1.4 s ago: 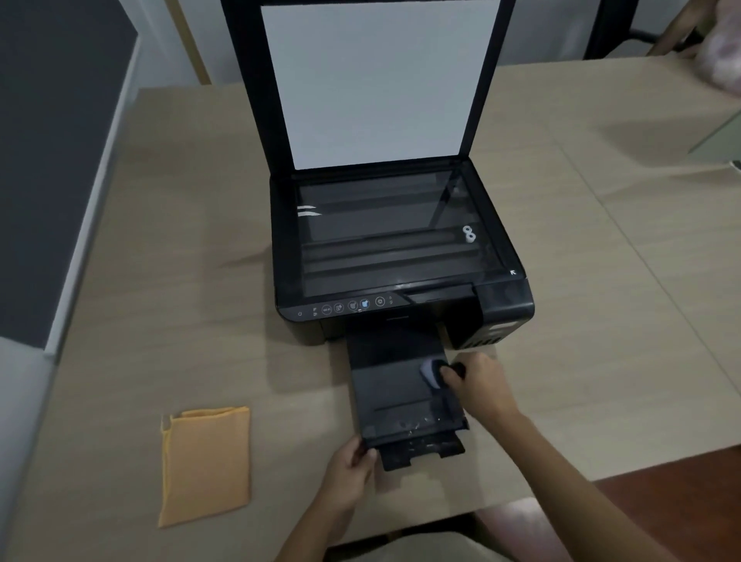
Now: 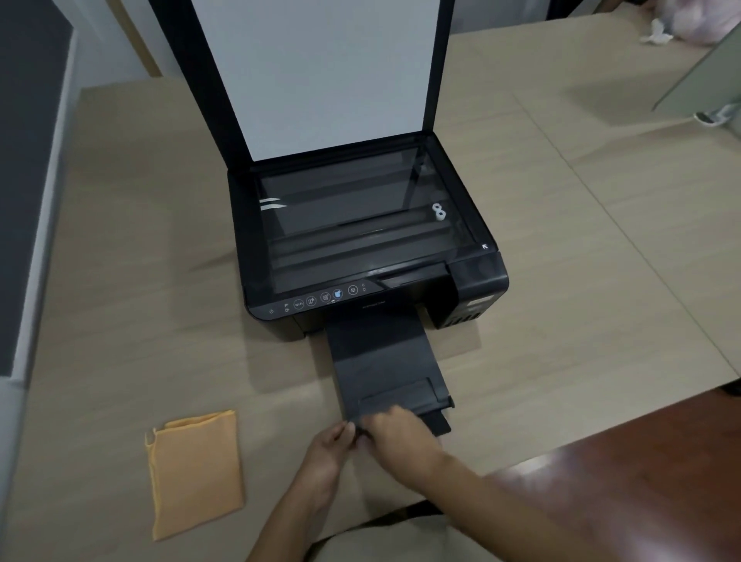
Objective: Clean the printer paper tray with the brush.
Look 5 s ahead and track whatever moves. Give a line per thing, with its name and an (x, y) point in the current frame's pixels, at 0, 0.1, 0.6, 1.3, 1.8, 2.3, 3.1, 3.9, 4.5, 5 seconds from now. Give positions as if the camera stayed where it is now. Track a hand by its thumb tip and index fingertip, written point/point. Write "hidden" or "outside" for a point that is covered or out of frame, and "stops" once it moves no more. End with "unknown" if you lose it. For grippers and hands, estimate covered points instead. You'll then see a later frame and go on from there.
small black brush with pale bristles: (362, 432) (430, 412) (449, 373) (385, 341) (418, 319) (428, 390) (443, 401) (335, 361) (416, 409) (360, 381)
left hand: (356, 428)/(370, 433) (355, 424)/(370, 428) (357, 426)/(371, 425) (358, 430)/(371, 431) (356, 430)/(369, 428) (356, 431)/(366, 424) (357, 426)/(369, 423) (356, 425)/(369, 432) (356, 432)/(366, 429) (337, 422)/(336, 420)
right hand: (371, 430)/(372, 429) (431, 406)/(439, 411) (456, 367)/(462, 379) (385, 339)/(388, 342) (422, 323)/(422, 322) (422, 380)/(435, 391) (436, 397)/(448, 386) (341, 360)/(340, 357) (415, 403)/(423, 413) (365, 372)/(379, 384)

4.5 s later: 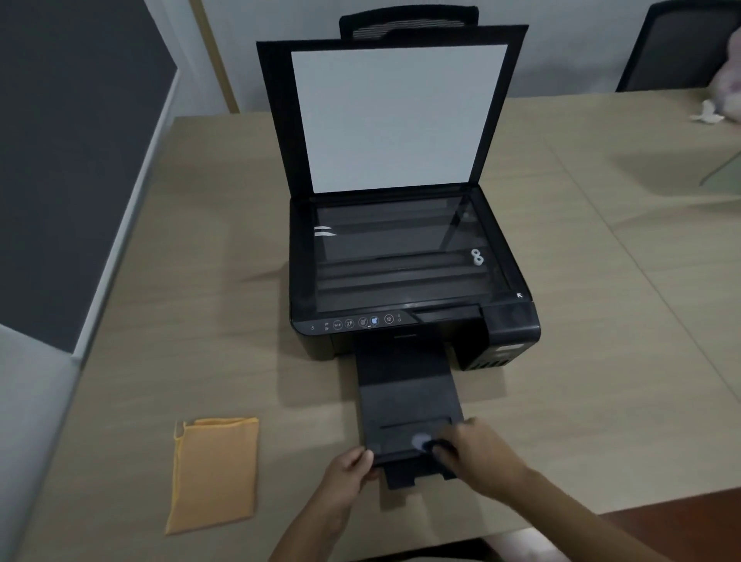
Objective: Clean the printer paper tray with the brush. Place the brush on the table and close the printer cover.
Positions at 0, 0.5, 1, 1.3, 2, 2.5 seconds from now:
small black brush with pale bristles: (434, 445) (385, 406) (227, 386) (216, 392) (223, 388) (223, 388)
black printer cover with white lining: (391, 117) (391, 117) (391, 117) (391, 117) (391, 123) (398, 135)
left hand: (371, 460)/(380, 459) (355, 446)/(354, 443) (219, 388)/(216, 386) (211, 390)/(201, 391) (237, 74)/(239, 88) (254, 70)/(268, 88)
right hand: (435, 438)/(441, 451) (390, 398)/(402, 412) (251, 380)/(251, 376) (245, 387)/(248, 380) (522, 38)/(514, 53) (552, 52)/(537, 73)

